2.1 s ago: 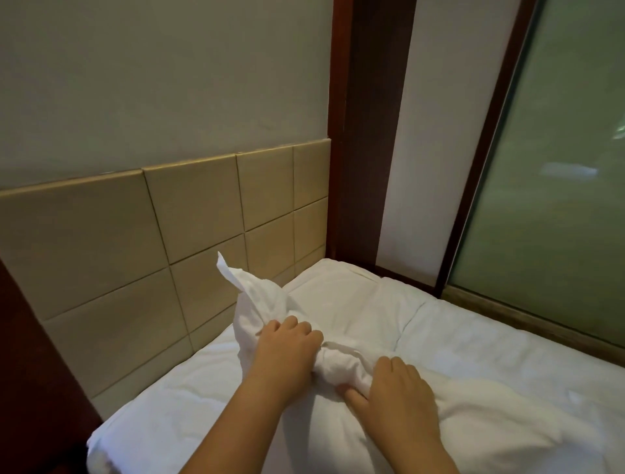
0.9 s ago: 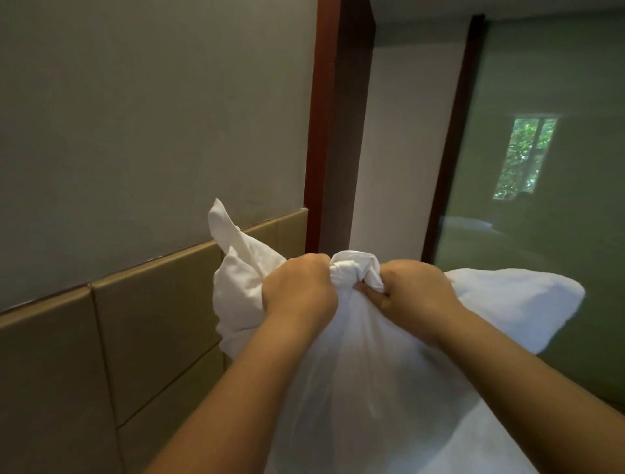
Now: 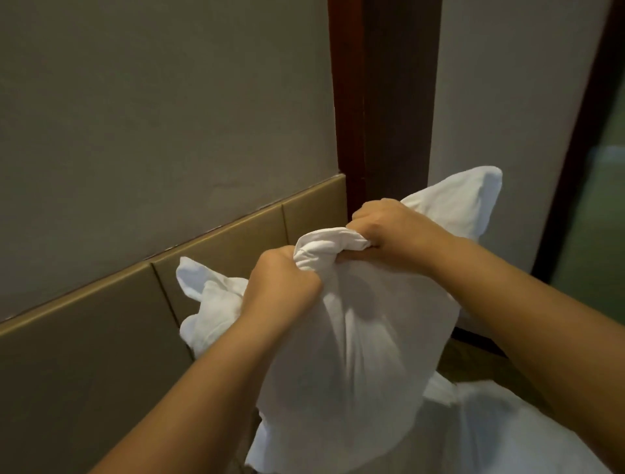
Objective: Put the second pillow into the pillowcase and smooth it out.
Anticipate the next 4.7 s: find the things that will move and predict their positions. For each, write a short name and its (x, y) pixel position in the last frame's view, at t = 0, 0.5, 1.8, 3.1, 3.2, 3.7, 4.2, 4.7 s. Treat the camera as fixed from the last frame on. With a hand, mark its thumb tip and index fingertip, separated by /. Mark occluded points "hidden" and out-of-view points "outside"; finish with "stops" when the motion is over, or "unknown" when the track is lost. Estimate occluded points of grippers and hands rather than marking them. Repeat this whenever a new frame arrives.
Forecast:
white pillow: (347, 337) (386, 390) (338, 359) (355, 347) stops
left hand: (312, 270)/(323, 266) (347, 345)/(345, 320) (279, 318)/(274, 325) (264, 322)/(269, 308) (270, 343)/(274, 326) outside outside unknown
right hand: (331, 249)/(354, 252) (354, 304)/(364, 293) (293, 305)/(273, 286) (288, 306)/(281, 305) (283, 322)/(279, 323) (216, 456)/(228, 438) unknown

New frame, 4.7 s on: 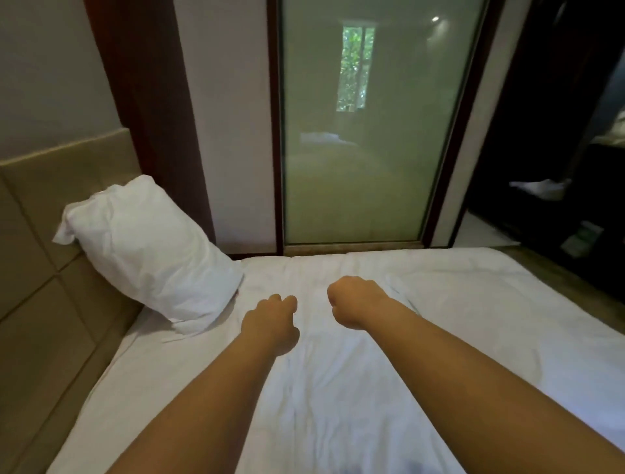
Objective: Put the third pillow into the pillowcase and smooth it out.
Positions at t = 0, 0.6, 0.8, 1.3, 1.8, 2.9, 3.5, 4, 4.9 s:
white pillow: (464, 327) (464, 327) (464, 327) (464, 327) (481, 356) (485, 364) (528, 460) (463, 470) (463, 470)
left hand: (290, 322)/(293, 304) outside outside (567, 344)/(561, 330) (524, 351)/(494, 327) (514, 349)/(511, 350) outside/(615, 469) outside/(612, 435) (467, 339)/(448, 329)
right hand: (342, 301)/(336, 304) outside outside outside/(616, 313) (549, 346)/(537, 322) (551, 336)/(543, 340) outside outside (493, 342)/(483, 325)

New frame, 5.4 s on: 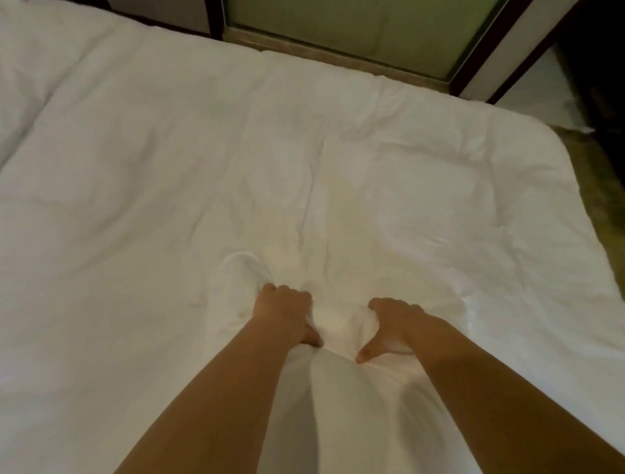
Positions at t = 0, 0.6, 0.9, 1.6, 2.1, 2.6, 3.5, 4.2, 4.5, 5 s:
white pillow: (342, 401) (344, 407) (305, 396) outside outside outside outside hidden outside outside
left hand: (325, 339)/(307, 306) (358, 404)/(328, 385) unknown
right hand: (354, 359)/(367, 308) (385, 434)/(397, 400) unknown

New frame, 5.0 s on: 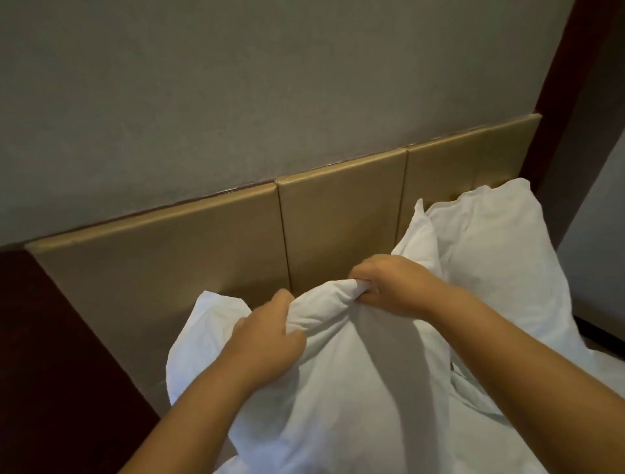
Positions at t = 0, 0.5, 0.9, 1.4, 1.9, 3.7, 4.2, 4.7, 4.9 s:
white pillow: (332, 391) (307, 366) (309, 282) stops
left hand: (298, 325)/(297, 317) (217, 291)/(213, 296) (153, 298)/(160, 297) outside outside (412, 241)/(410, 218) (462, 195)/(463, 180) (419, 213)/(429, 204) (396, 219)/(393, 198)
right hand: (354, 296)/(355, 290) (280, 290)/(262, 267) (240, 276)/(235, 271) (171, 462)/(189, 446) outside (420, 233)/(415, 224) (446, 214)/(435, 206) (430, 207)/(426, 200) (411, 211)/(404, 204)

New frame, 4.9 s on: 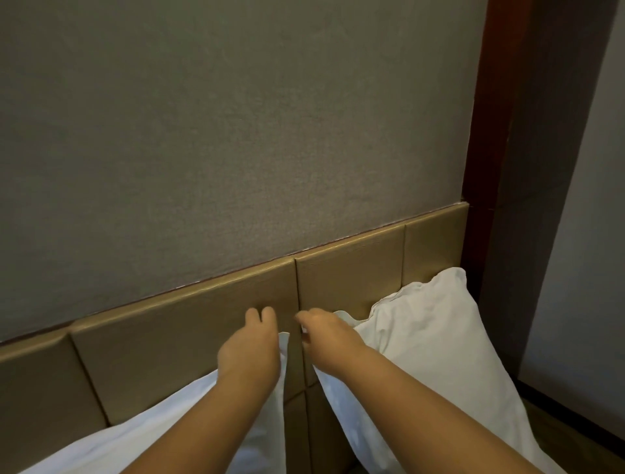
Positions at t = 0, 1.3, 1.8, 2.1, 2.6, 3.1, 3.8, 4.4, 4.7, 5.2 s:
left hand: (279, 349)/(278, 319) (256, 366)/(255, 344) outside outside unknown
right hand: (302, 335)/(296, 324) (274, 355)/(267, 347) outside outside unknown

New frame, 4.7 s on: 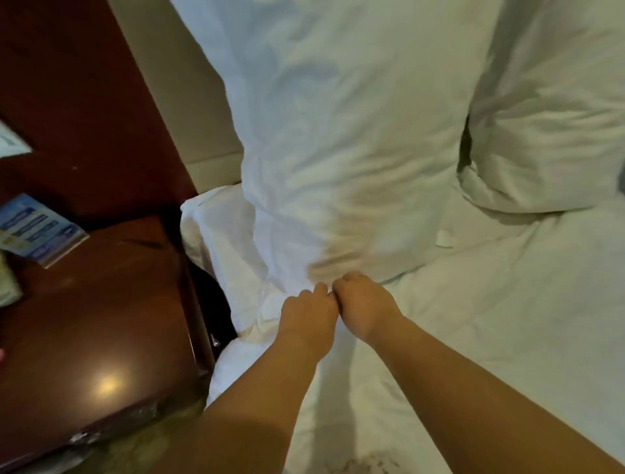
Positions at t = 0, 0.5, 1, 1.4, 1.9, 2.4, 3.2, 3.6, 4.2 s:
left hand: (319, 315)/(328, 295) (438, 261)/(442, 253) (425, 241)/(421, 237) (424, 241)/(419, 234) (443, 261)/(438, 261) (446, 209)/(453, 187) (458, 194)/(460, 187) (469, 230)/(467, 218) (491, 204)/(491, 198)
right hand: (344, 297)/(339, 300) (465, 262)/(460, 261) (433, 238)/(427, 233) (436, 234)/(429, 231) (468, 254)/(464, 259) (467, 207)/(471, 195) (471, 194)/(466, 194) (486, 221)/(484, 213) (514, 189)/(507, 185)

